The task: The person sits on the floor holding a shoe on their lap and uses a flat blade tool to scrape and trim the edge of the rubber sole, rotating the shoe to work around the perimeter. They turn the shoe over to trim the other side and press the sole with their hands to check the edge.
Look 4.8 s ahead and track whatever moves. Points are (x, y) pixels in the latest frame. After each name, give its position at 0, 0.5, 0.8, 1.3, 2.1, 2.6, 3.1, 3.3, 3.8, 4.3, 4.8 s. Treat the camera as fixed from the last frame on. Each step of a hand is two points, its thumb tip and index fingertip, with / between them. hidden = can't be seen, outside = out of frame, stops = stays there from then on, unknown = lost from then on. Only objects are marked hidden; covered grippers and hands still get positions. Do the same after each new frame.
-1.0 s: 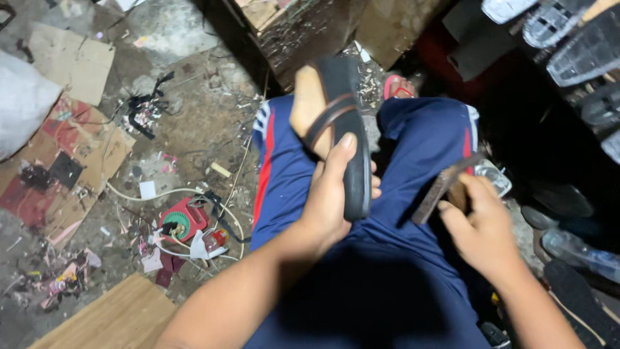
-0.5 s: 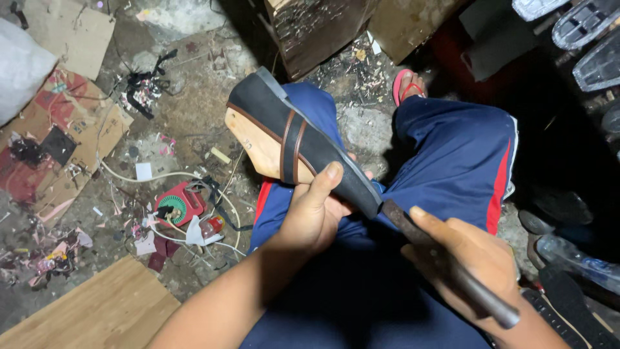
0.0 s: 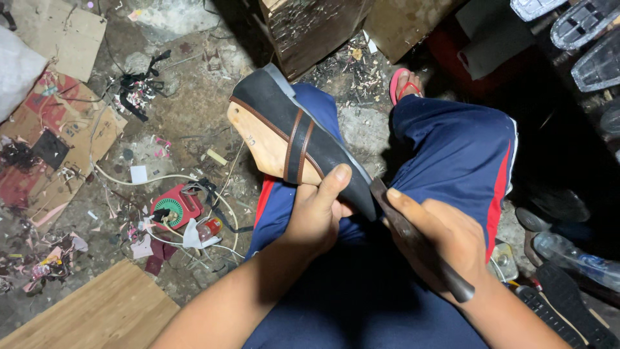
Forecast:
black shoe with brown strap on a wooden last: (300, 143) (301, 141) (305, 144) (306, 144) (305, 142) (328, 152) (360, 160) (386, 175) (369, 195) (366, 192) (364, 194)
cobbler's hammer with flat-bladed metal head and wooden handle: (422, 246) (417, 235) (422, 255) (426, 263) (455, 240) (455, 243) (448, 221) (467, 244) (484, 256) (443, 251) (441, 246)
left hand: (341, 170)/(349, 161) (345, 173)/(349, 160) (345, 180)/(351, 171) (346, 177)/(351, 167) (344, 199)/(346, 156) (361, 218)/(371, 175) (383, 252)/(392, 202) (276, 195)/(316, 99) (355, 137)/(346, 118) (358, 144)/(350, 127) (352, 140)/(344, 127)
right hand: (395, 230)/(393, 196) (390, 219)/(389, 188) (403, 236)/(389, 199) (407, 244)/(396, 210) (443, 267)/(473, 213) (447, 271)/(468, 225) (403, 266)/(468, 172) (422, 261)/(477, 186) (454, 253)/(467, 214) (415, 245)/(415, 209) (415, 239)/(412, 203)

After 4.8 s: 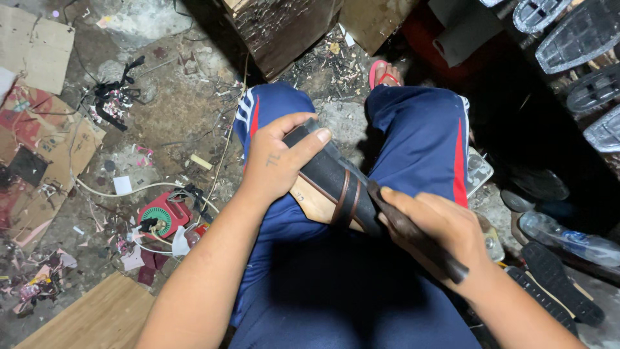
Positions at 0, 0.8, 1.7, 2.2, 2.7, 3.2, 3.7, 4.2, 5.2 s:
black shoe with brown strap on a wooden last: (343, 189) (339, 188) (341, 188) (340, 187) (344, 189) (303, 175) (314, 171) (310, 165) (319, 149)
cobbler's hammer with flat-bladed metal head and wooden handle: (417, 236) (449, 264) (430, 209) (412, 194) (439, 194) (443, 229) (513, 239) stops
left hand: (326, 136)/(319, 123) (322, 134)/(313, 125) (325, 137)/(318, 124) (327, 139)/(318, 124) (322, 138)/(317, 123) (288, 114)/(280, 88) (325, 115)/(314, 84) (301, 120)/(297, 87) (333, 186)/(316, 112)
right hand: (395, 230)/(388, 194) (408, 244)/(410, 220) (393, 214)/(395, 185) (373, 200)/(373, 182) (392, 192)/(402, 182) (428, 243)/(418, 216) (346, 247)/(353, 172) (341, 234)/(346, 163) (360, 241)/(361, 159)

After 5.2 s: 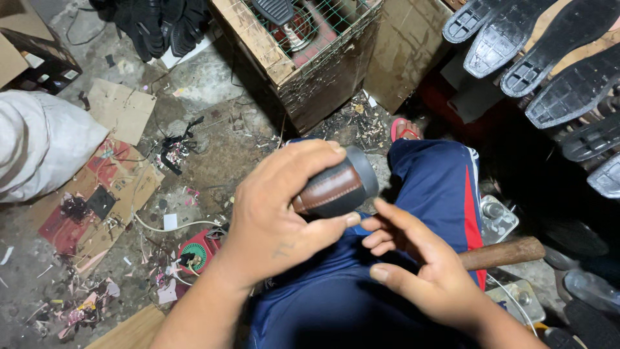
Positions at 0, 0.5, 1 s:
black shoe with brown strap on a wooden last: (337, 186) (358, 207) (342, 208)
left hand: (348, 216)/(335, 160) (371, 234)/(363, 180) (355, 223)/(344, 162)
right hand: (376, 273)/(377, 201) (382, 273)/(375, 204) (386, 228)/(373, 196)

